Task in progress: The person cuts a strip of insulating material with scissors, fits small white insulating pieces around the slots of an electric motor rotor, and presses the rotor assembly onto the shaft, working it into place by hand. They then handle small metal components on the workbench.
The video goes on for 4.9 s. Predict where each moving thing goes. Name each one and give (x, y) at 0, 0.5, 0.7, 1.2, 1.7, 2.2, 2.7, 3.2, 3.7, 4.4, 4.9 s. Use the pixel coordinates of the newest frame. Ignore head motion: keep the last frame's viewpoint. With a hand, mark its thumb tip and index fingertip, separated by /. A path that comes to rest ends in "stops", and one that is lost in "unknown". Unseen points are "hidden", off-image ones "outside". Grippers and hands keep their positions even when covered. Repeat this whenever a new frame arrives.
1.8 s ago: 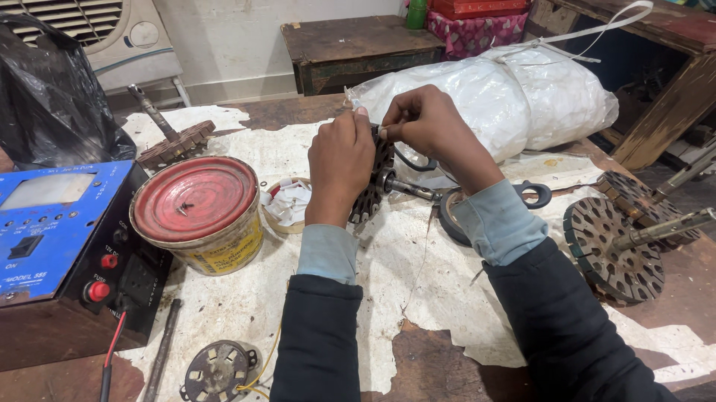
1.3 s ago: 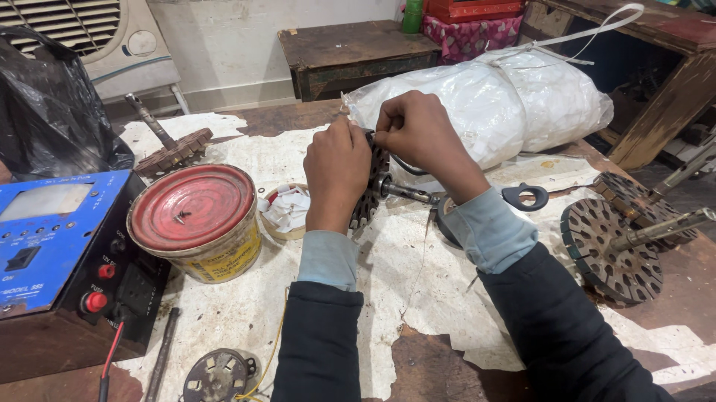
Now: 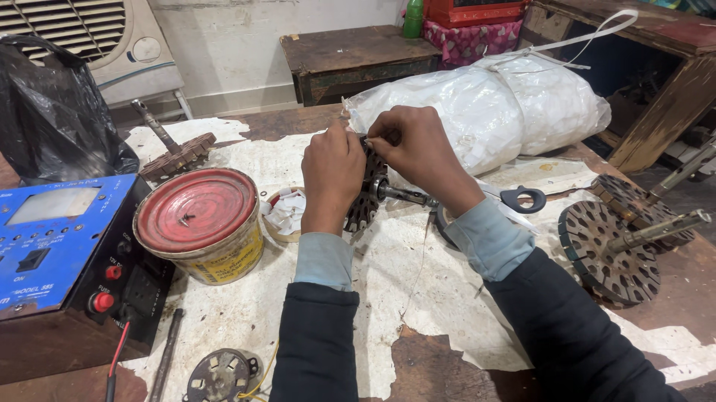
small white insulating piece: (366, 141) (363, 140) (364, 140) (365, 143) (362, 143) (366, 143) (370, 143) (394, 152) (383, 154) (368, 156) (356, 156)
left hand: (350, 129)/(345, 140) (346, 131)/(342, 142) (345, 130)/(341, 143) (349, 130)/(343, 141) (346, 131)/(343, 143) (346, 130)/(343, 142) (353, 131)/(349, 141) (348, 128)/(345, 144) (338, 129)/(338, 147) (343, 129)/(345, 146) (333, 129)/(333, 144)
right hand: (373, 142)/(372, 134) (367, 141)/(368, 141) (362, 137)/(366, 136) (367, 143)/(373, 141) (369, 145)/(371, 143) (370, 146)/(371, 144) (374, 145)/(377, 145) (401, 157)/(400, 155) (413, 193)/(415, 198) (372, 158)/(372, 157) (361, 157)/(361, 156)

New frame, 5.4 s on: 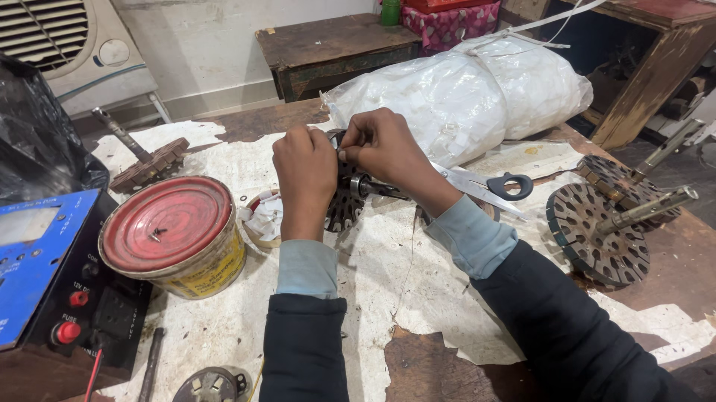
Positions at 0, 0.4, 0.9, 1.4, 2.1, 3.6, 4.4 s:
left hand: (313, 125)/(315, 144) (319, 125)/(321, 140) (319, 127)/(322, 143) (309, 127)/(313, 144) (315, 124)/(319, 146) (354, 157)/(324, 133) (345, 155)/(328, 135)
right hand: (337, 151)/(340, 147) (342, 151)/(342, 149) (343, 151)/(343, 152) (333, 152)/(339, 144) (342, 167)/(350, 142) (350, 159)/(339, 124) (345, 152)/(337, 125)

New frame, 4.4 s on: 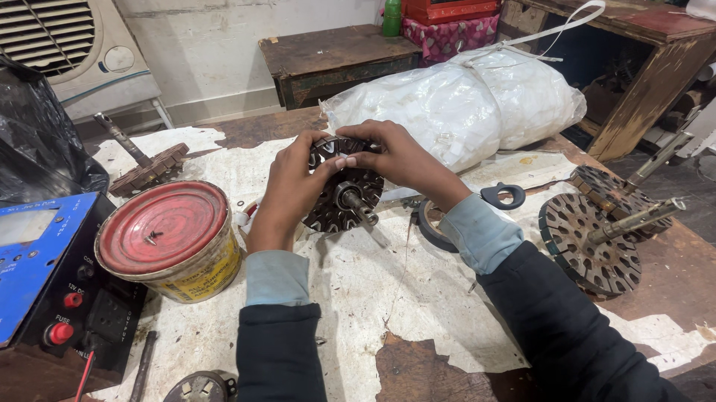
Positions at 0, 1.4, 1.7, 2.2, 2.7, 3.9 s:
small white insulating piece: (341, 159) (327, 143) (332, 143) (335, 144) (340, 147) (334, 154)
left hand: (342, 162)/(326, 143) (326, 160)/(317, 137) (329, 160)/(323, 132) (332, 162)/(324, 134) (335, 168)/(328, 147) (323, 143)/(329, 146)

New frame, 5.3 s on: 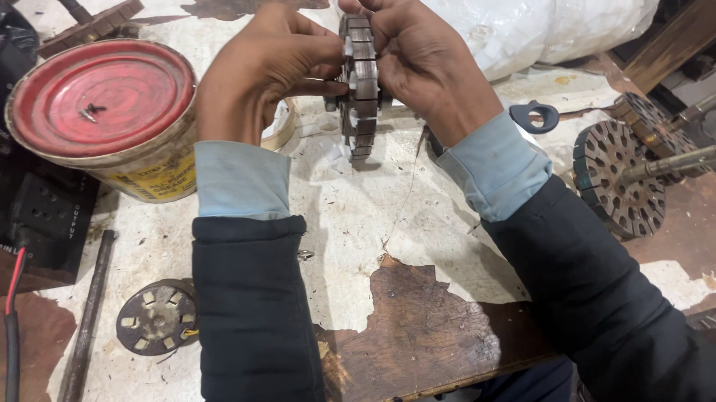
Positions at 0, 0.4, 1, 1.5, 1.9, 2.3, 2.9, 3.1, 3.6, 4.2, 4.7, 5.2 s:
small white insulating piece: (347, 48) (354, 46) (358, 49) (361, 52) (364, 53) (365, 56) (371, 46) (372, 42) hidden hidden hidden hidden
left hand: (348, 47)/(340, 46) (348, 40)/(348, 50) (398, 50)/(360, 36) (369, 63)/(355, 39) (353, 41)/(348, 14) (360, 41)/(368, 13) (366, 55)/(367, 14) (366, 53)/(367, 14) (367, 52)/(371, 13) (373, 54)/(379, 12) (368, 59)/(354, 28) (372, 76)/(344, 48)
right hand: (357, 27)/outside (376, 31)/outside (375, 34)/outside (377, 42)/(346, 21) (369, 38)/(366, 24) (382, 57)/(388, 30) (378, 52)/(385, 32) (380, 51)/(387, 29) (382, 48)/(388, 24) (390, 51)/(398, 31) (372, 56)/(371, 33) (370, 27)/(348, 33)

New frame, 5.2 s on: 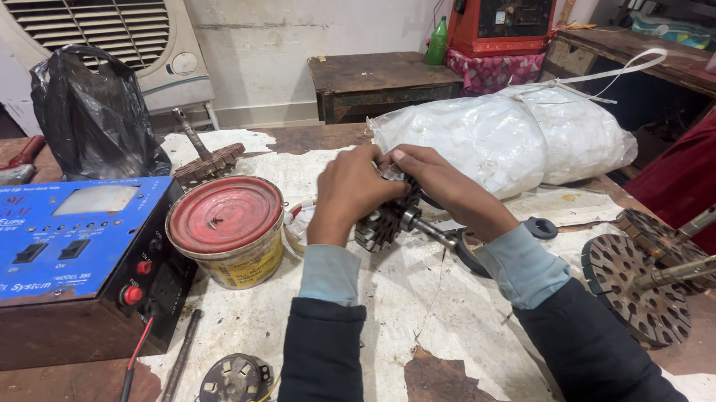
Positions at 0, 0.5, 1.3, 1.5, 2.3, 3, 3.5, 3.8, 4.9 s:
slotted metal motor rotor with shaft: (389, 208) (394, 203) (399, 210) (395, 208) (387, 204) (384, 201) (386, 199) (386, 201) (378, 195)
left hand: (404, 189)/(381, 167) (413, 167)/(398, 149) (404, 189)/(384, 161) (406, 183)/(383, 167) (372, 136)/(382, 165) (371, 158)/(384, 149) (370, 160)/(378, 151) (375, 164)/(379, 149) (359, 154)/(375, 142)
right hand: (402, 155)/(385, 157) (392, 150)/(423, 142) (393, 168)/(387, 164) (391, 162)/(385, 165) (396, 193)/(385, 166) (387, 185)/(377, 155) (392, 181)/(382, 153) (403, 169)/(382, 157) (412, 189)/(398, 166)

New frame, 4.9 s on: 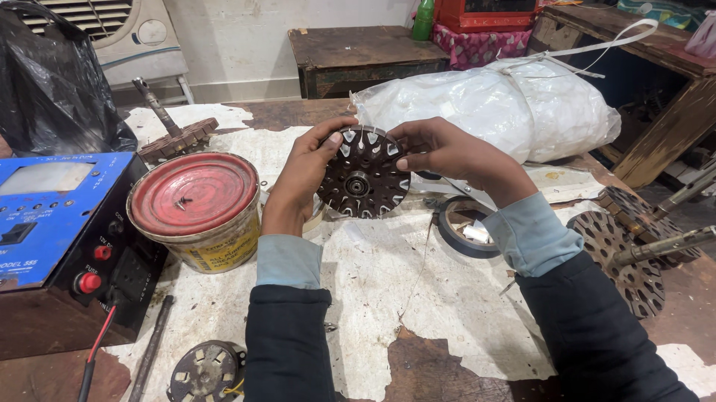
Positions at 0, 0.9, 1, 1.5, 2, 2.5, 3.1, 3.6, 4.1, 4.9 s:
slotted metal motor rotor with shaft: (361, 174) (365, 175) (365, 174) (376, 166) (370, 146) (378, 176) stops
small white insulating piece: (360, 146) (357, 139) (357, 138) (372, 125) (377, 96) (391, 142) (387, 154) (389, 153) (389, 154) hidden
left hand: (342, 131)/(358, 119) (352, 135)/(348, 120) (352, 135)/(348, 121) (362, 125)/(356, 107) (360, 88)/(347, 77) (378, 137)/(369, 128) (349, 108)/(349, 105) (323, 110)/(326, 111) (386, 135)/(382, 128) (375, 131)/(376, 138)
right hand: (397, 168)/(383, 145) (387, 156)/(381, 135) (389, 156)/(382, 136) (407, 138)/(394, 119) (407, 122)/(393, 93) (408, 160)/(388, 135) (393, 149)/(384, 122) (410, 116)/(390, 106) (399, 156)/(377, 130) (389, 147)/(376, 129)

